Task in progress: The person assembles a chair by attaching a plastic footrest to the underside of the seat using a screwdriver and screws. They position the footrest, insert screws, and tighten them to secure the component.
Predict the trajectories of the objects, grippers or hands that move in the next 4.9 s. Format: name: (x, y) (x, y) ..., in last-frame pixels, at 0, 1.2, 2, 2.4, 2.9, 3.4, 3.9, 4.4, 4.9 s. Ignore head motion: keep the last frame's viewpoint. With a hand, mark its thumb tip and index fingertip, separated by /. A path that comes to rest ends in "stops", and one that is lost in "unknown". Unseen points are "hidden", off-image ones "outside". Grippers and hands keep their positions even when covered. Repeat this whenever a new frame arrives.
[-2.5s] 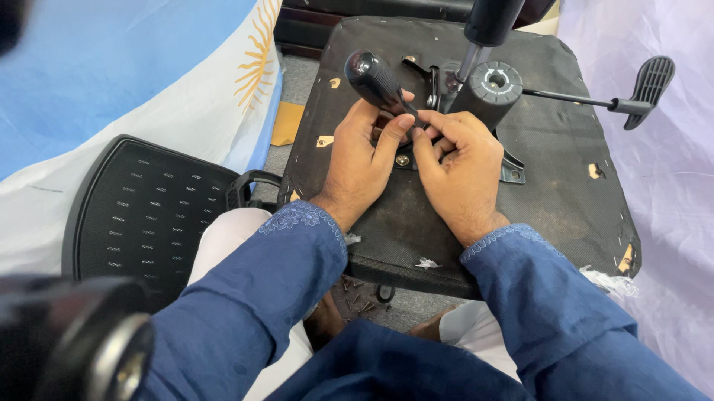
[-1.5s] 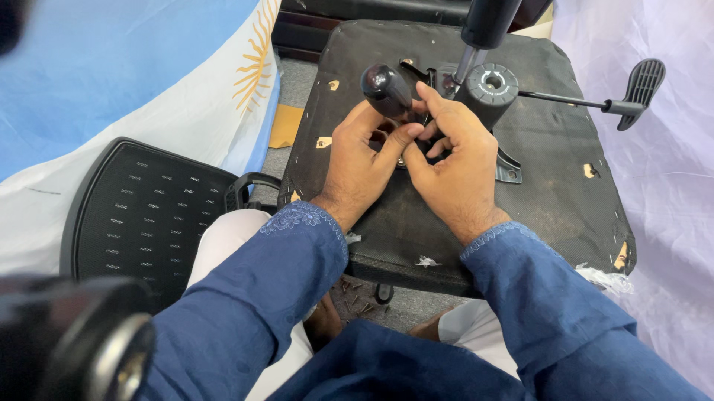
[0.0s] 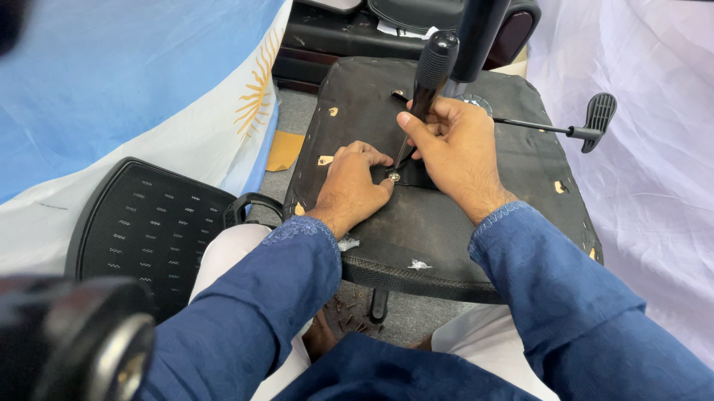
black-handled screwdriver: (425, 95) (414, 88) (404, 91) (425, 89) (418, 95) (427, 93) (414, 89) (425, 89) (421, 90)
left hand: (391, 184)/(389, 167) (397, 170)/(398, 160) (404, 168)/(399, 161) (407, 171)/(402, 163) (406, 172)/(402, 163) (401, 180)/(395, 167) (405, 170)/(402, 165) (404, 165)/(406, 158) (401, 164)/(403, 159)
right hand: (400, 117)/(404, 115) (397, 120)/(398, 110) (398, 126)/(407, 99) (402, 121)/(424, 86) (393, 126)/(406, 107) (409, 122)/(427, 94) (402, 118)/(405, 93) (410, 116)/(416, 89) (390, 114)/(413, 104)

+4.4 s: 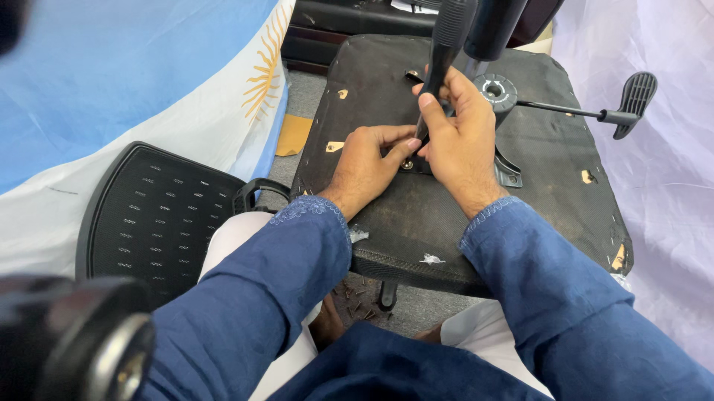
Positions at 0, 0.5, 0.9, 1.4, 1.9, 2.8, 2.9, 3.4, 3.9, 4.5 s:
right hand: (424, 94)/(430, 65) (402, 92)/(427, 81) (413, 94)/(433, 78) (420, 101)/(431, 76) (411, 104)/(437, 108) (420, 108)/(427, 86) (418, 109)/(419, 90) (427, 102)/(423, 79) (411, 110)/(431, 94) (411, 106)/(427, 89)

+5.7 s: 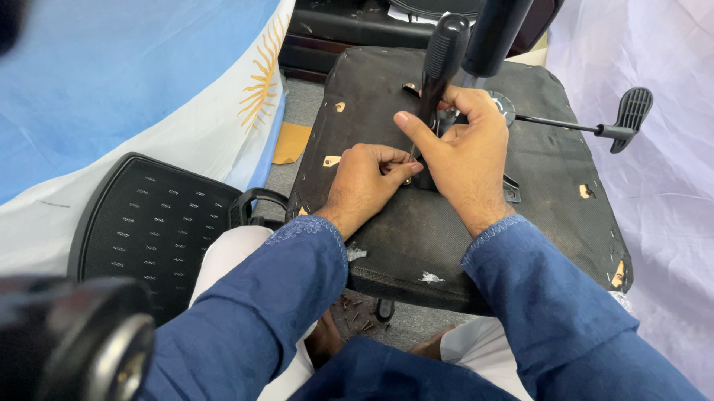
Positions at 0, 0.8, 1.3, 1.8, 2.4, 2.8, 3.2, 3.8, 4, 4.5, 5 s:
black-handled screwdriver: (433, 89) (436, 87) (435, 87) (433, 78) (430, 76) (427, 78) (444, 79) (450, 92) (443, 88) (444, 89) (448, 77)
left hand: (419, 168)/(411, 168) (414, 166)/(413, 159) (415, 166)/(413, 156) (416, 163)/(416, 152) (418, 160)/(419, 153) (418, 161)/(415, 153) (417, 164)/(412, 157) stops
right hand: (402, 116)/(432, 97) (407, 118)/(436, 106) (405, 114)/(425, 90) (401, 108)/(430, 85) (404, 118)/(427, 95) (412, 116)/(420, 80) (416, 115)/(433, 101) (413, 134)/(434, 103) (407, 136)/(420, 121) (410, 141)/(416, 137) (401, 150)/(415, 129)

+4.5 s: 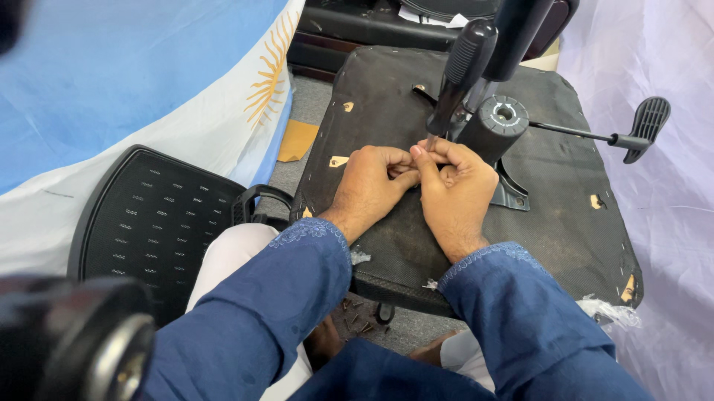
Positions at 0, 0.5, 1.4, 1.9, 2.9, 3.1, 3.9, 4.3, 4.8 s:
black-handled screwdriver: (452, 95) (455, 83) (459, 85) (455, 85) (447, 81) (445, 83) (452, 79) (455, 82) (449, 81)
right hand: (416, 146)/(422, 143) (407, 155)/(421, 134) (423, 151)/(420, 133) (416, 150)/(421, 144) (410, 152)/(423, 126) (409, 151)/(420, 126) (419, 146)/(416, 132) (434, 100)/(448, 102) (439, 82)/(446, 64)

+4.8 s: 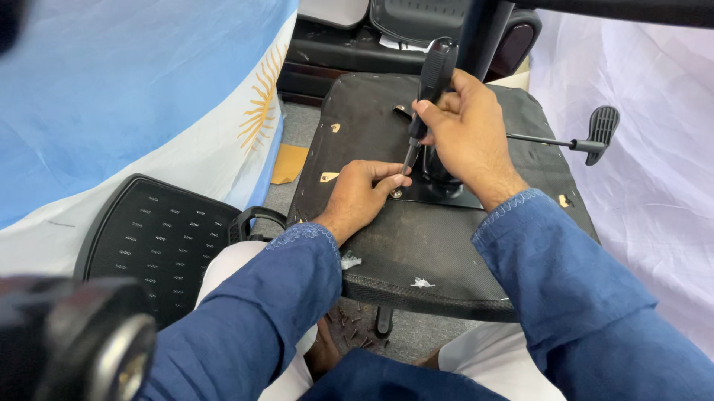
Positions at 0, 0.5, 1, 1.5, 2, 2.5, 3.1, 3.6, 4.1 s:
left hand: (404, 177)/(406, 168) (404, 176)/(405, 167) (404, 188)/(394, 179) (407, 183)/(400, 175) (410, 188)/(401, 180) (410, 179)/(406, 168) (411, 178)/(408, 168) (413, 178)/(408, 171) (410, 180)/(406, 174)
right hand: (417, 102)/(423, 85) (409, 112)/(431, 70) (399, 117)/(416, 99) (412, 117)/(426, 101) (401, 115)/(419, 102) (400, 112)/(419, 101) (406, 111)/(423, 103) (408, 110)/(413, 89) (410, 115)/(414, 90)

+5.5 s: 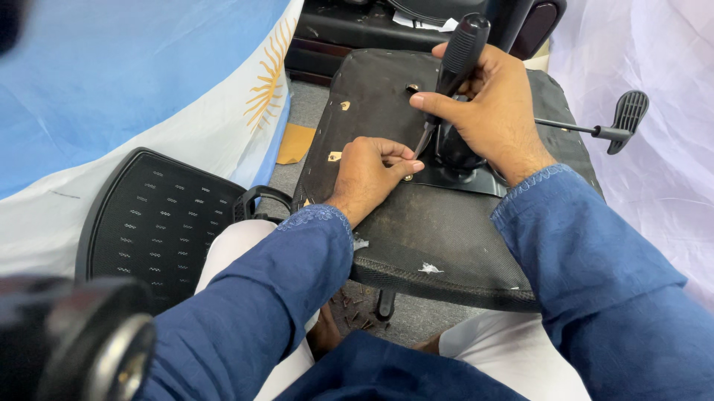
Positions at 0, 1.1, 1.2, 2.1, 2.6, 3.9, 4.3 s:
black-handled screwdriver: (448, 82) (431, 76) (431, 75) (442, 76) (439, 78) (448, 74) (447, 79)
left hand: (417, 168)/(409, 160) (419, 166)/(411, 161) (422, 169)/(410, 161) (421, 165)/(412, 158) (421, 169)/(411, 160) (421, 160)/(417, 147) (420, 162)/(414, 156)
right hand: (419, 105)/(437, 62) (417, 100)/(427, 80) (421, 98)/(428, 89) (424, 96)/(435, 62) (420, 96)/(428, 77) (441, 90)/(443, 53) (422, 96)/(435, 66)

